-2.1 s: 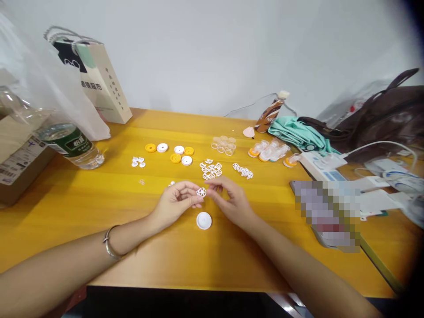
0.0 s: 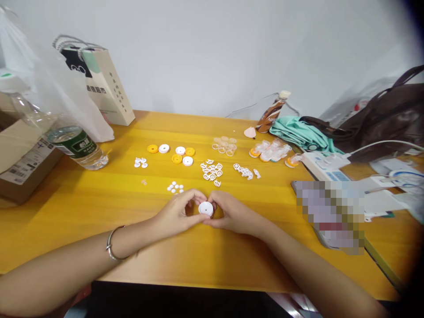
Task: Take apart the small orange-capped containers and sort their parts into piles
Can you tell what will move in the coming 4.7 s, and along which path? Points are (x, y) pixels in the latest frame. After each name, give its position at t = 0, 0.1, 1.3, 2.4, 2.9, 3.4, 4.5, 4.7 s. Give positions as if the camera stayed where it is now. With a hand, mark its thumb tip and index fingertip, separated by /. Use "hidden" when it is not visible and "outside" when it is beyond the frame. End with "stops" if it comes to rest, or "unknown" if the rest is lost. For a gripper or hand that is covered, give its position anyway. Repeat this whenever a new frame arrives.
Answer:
white round cap disc: (206, 209) (205, 204) hidden (182, 149) stops
orange round cap: hidden (209, 214) (207, 212) (207, 208) (207, 208) (205, 207) (208, 203) (207, 203)
left hand: (209, 217)/(207, 203) (208, 213)/(205, 199) (189, 161)/(193, 154) (204, 211)/(204, 208) (201, 208)/(203, 210) (175, 186)/(178, 188) (206, 205)/(210, 207) (206, 205)/(209, 205)
right hand: (206, 221)/(211, 212) (207, 221)/(211, 212) (210, 221)/(208, 209) (207, 216)/(205, 209) (208, 215)/(206, 209) (208, 214)/(205, 207) (204, 212)/(205, 204) (202, 211)/(206, 205)

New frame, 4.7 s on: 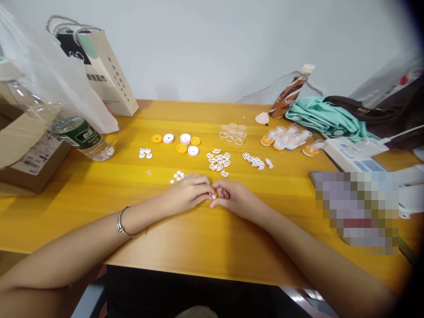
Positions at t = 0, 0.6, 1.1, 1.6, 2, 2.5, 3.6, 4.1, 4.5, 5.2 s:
left hand: (212, 197)/(216, 197) (210, 197)/(211, 196) (209, 195)/(212, 194) (211, 196)/(210, 194) (183, 173)/(185, 171) (180, 178)/(175, 177) (203, 193)/(207, 193) (204, 193)/(207, 192) (206, 195)/(209, 194) (206, 190)/(205, 190)

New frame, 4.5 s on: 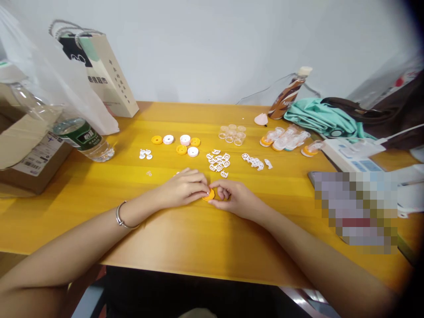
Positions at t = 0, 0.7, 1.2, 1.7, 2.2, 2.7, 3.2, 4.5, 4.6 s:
orange round cap: (209, 194) (208, 195) (207, 194) (208, 194) (208, 195) (208, 195) (211, 192) (169, 148) (169, 148)
left hand: (206, 195)/(209, 194) (206, 191)/(205, 190) (205, 181)/(204, 183) (163, 164)/(161, 166) (153, 170)/(152, 174) (156, 166)/(156, 168) (208, 200)/(210, 193) (206, 202)/(221, 193) (206, 202)/(220, 196)
right hand: (211, 201)/(209, 194) (211, 202)/(210, 194) (212, 202)/(209, 193) (212, 201)/(210, 194) (211, 202)/(209, 194) (211, 202)/(209, 194) (212, 200)/(211, 190) (268, 148)/(267, 141) (279, 144)/(287, 128)

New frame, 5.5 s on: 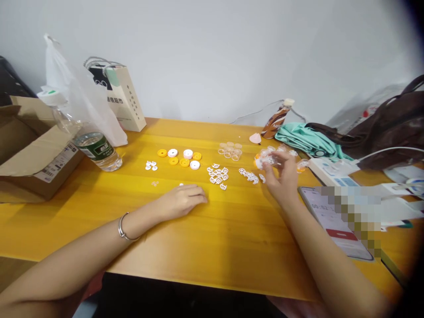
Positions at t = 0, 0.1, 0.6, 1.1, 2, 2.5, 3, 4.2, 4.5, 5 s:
clear plastic container tube: (268, 162) (250, 173) (222, 200) (220, 200) (220, 200) (220, 199) (220, 198) (220, 199) (216, 202) (215, 205)
orange cap with white disc: (260, 163) (243, 176) (218, 206) (216, 205) (216, 205) (217, 203) (216, 204) (217, 203) (215, 206) (210, 208)
left hand: (198, 198)/(206, 201) (190, 185)/(196, 187) (158, 164)/(162, 160) (157, 163)/(158, 161) (143, 162)/(141, 162) (142, 176)/(138, 169) (151, 175)/(145, 168) (197, 192)/(199, 182) (221, 217)/(212, 207) (214, 215)/(209, 208)
right hand: (263, 165)/(269, 153) (248, 176)/(251, 163) (220, 208)/(217, 192) (218, 209)/(216, 195) (218, 208)/(217, 195) (219, 208)/(217, 195) (218, 207)/(216, 197) (215, 211)/(218, 199) (211, 209)/(218, 203) (213, 209)/(211, 208)

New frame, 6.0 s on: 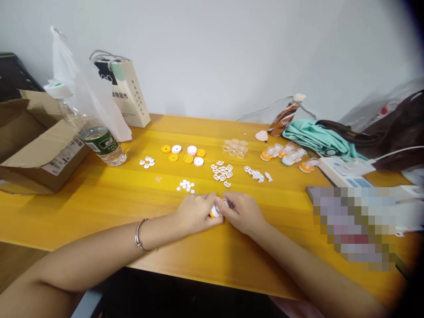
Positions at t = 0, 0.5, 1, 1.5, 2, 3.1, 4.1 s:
clear plastic container tube: (225, 205) (224, 213) (221, 208) (221, 209) (220, 207) (221, 207) (239, 181)
left hand: (221, 215)/(213, 208) (225, 231)/(218, 230) (222, 223)/(218, 214) (221, 221)/(216, 214) (221, 220)/(216, 211) (219, 217)/(215, 211) (226, 229)/(226, 196)
right hand: (216, 201)/(228, 209) (218, 215)/(225, 216) (217, 218)/(218, 201) (215, 217)/(219, 206) (216, 218)/(217, 198) (216, 212)/(218, 202) (230, 182)/(236, 178)

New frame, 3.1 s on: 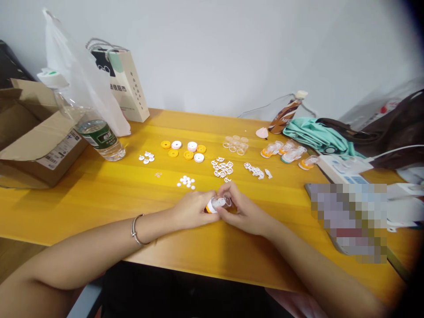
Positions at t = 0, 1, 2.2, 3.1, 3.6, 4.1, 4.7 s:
clear plastic container tube: (223, 202) (241, 176) (250, 146) stops
white perforated insert assembly: hidden (218, 205) (218, 205) (219, 204) (216, 190) (213, 187) (216, 193)
left hand: (220, 213)/(215, 207) (227, 224)/(227, 192) (222, 218)/(220, 201) (218, 206)/(223, 206) (214, 192)/(218, 188) (213, 189)/(211, 183) (218, 200)/(218, 191)
right hand: (217, 208)/(220, 198) (231, 178)/(238, 174) (245, 150)/(252, 146) (218, 213)/(220, 208) (218, 213)/(219, 206) (225, 197)/(220, 192) (219, 203)/(218, 207)

